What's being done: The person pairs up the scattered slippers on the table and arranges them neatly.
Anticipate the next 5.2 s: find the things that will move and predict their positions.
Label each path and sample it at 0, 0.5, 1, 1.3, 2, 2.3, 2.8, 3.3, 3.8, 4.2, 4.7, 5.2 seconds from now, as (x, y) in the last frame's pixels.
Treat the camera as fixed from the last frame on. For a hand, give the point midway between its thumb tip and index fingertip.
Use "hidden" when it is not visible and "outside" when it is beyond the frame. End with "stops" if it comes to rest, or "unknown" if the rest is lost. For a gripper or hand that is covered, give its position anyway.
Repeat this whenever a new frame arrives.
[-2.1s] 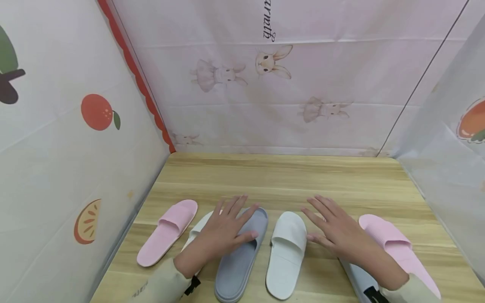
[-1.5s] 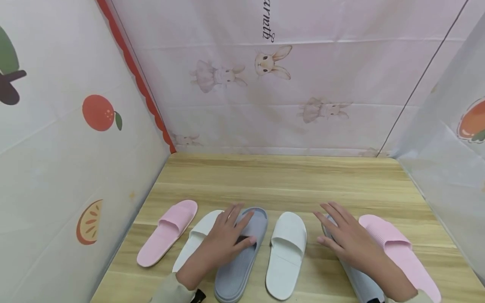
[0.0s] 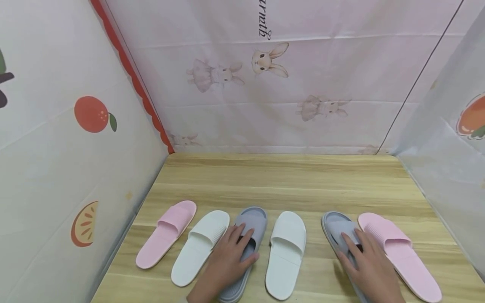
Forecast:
gray slipper: (242, 253) (242, 253) (243, 253) (245, 250) (248, 245) (248, 242) (250, 240) (250, 236) (252, 233) (252, 229) (253, 226) (253, 222)
gray slipper: (352, 258) (353, 259) (352, 259) (349, 257) (344, 251) (342, 249) (338, 246) (334, 239) (328, 233) (325, 228) (321, 224) (316, 219)
left hand: (252, 242) (252, 241) (253, 238) (254, 237) (256, 230) (257, 229) (258, 225) (259, 221) (260, 218) (260, 215) (261, 211) (262, 207)
right hand: (336, 243) (341, 246) (340, 245) (336, 244) (329, 237) (327, 235) (322, 228) (315, 222) (311, 216) (307, 212) (303, 207) (299, 204)

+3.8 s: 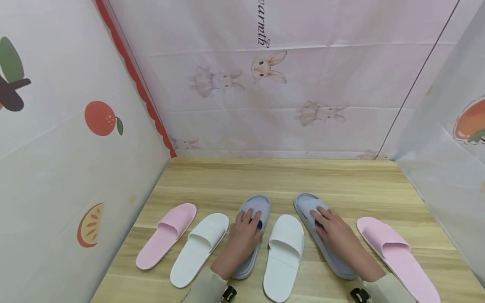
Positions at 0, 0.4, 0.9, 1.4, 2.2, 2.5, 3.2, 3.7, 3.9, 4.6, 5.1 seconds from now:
gray slipper: (250, 235) (251, 231) (252, 228) (252, 224) (254, 216) (255, 213) (257, 207) (257, 203) (258, 201) (259, 198) (259, 195)
gray slipper: (324, 234) (321, 229) (316, 225) (313, 220) (308, 215) (307, 213) (303, 209) (300, 204) (298, 203) (295, 198) (291, 194)
left hand: (258, 220) (259, 217) (260, 214) (261, 209) (262, 203) (263, 200) (264, 193) (265, 189) (265, 188) (266, 185) (267, 182)
right hand: (309, 219) (305, 215) (301, 210) (298, 206) (293, 201) (292, 200) (289, 195) (286, 191) (284, 189) (280, 184) (278, 181)

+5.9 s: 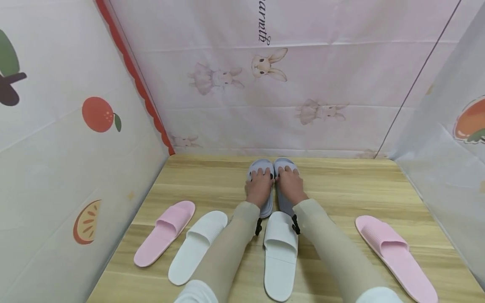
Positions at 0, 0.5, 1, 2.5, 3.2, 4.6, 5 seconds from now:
left hand: (268, 174) (268, 172) (268, 169) (265, 176) (258, 188) (227, 216) (218, 223)
right hand: (275, 175) (275, 171) (274, 170) (272, 175) (270, 186) (266, 236) (266, 237)

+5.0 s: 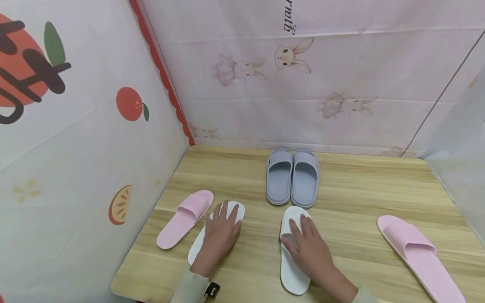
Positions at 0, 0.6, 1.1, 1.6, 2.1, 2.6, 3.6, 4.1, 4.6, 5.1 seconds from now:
white slipper: (216, 234) (218, 236) (224, 240) (231, 243) (236, 244) (237, 245) (236, 244) (233, 241) (228, 237) (225, 232)
white slipper: (296, 249) (296, 251) (292, 252) (285, 251) (280, 250) (274, 248) (266, 244) (262, 241) (256, 236) (252, 230)
left hand: (236, 213) (231, 217) (235, 220) (240, 222) (244, 223) (243, 222) (243, 221) (239, 219) (235, 214) (232, 210)
right hand: (283, 229) (285, 229) (282, 229) (275, 229) (269, 227) (266, 226) (258, 223) (253, 219) (248, 214) (245, 210)

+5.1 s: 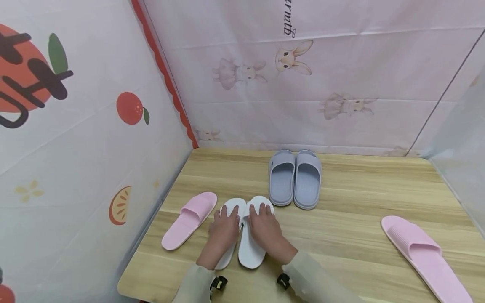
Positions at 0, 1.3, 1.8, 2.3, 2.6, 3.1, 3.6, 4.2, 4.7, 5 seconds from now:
white slipper: (228, 233) (227, 213) (228, 206) (227, 199) (228, 196) (228, 191) (228, 187) (229, 183) stops
white slipper: (255, 231) (252, 209) (251, 202) (251, 196) (251, 192) (250, 189) (251, 185) (251, 181) stops
left hand: (235, 211) (232, 193) (233, 186) (233, 181) (233, 177) (234, 174) (234, 172) (235, 167) (235, 165) (235, 163)
right hand: (247, 211) (244, 193) (244, 187) (244, 181) (244, 179) (244, 175) (244, 172) (244, 170) stops

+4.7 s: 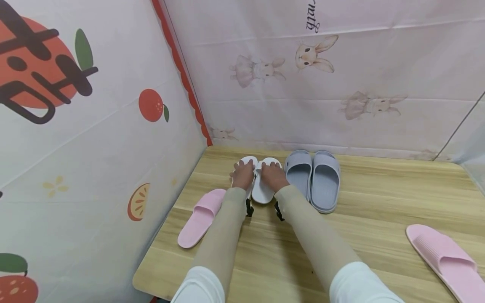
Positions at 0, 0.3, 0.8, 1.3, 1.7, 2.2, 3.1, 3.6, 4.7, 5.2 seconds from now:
pink slipper: (202, 217) (202, 217) (202, 217) (202, 217) (202, 217) (202, 217) (202, 220) (204, 220) (210, 229) (224, 241)
pink slipper: (453, 267) (453, 267) (453, 267) (453, 267) (453, 267) (453, 267) (453, 267) (459, 275) (449, 277) (430, 278)
left hand: (250, 164) (250, 162) (251, 162) (251, 162) (250, 155) (237, 167) (216, 204) (214, 205) (216, 207) (230, 217)
right hand: (259, 168) (260, 167) (260, 166) (261, 166) (261, 158) (302, 164) (398, 207) (427, 235) (426, 249) (410, 248)

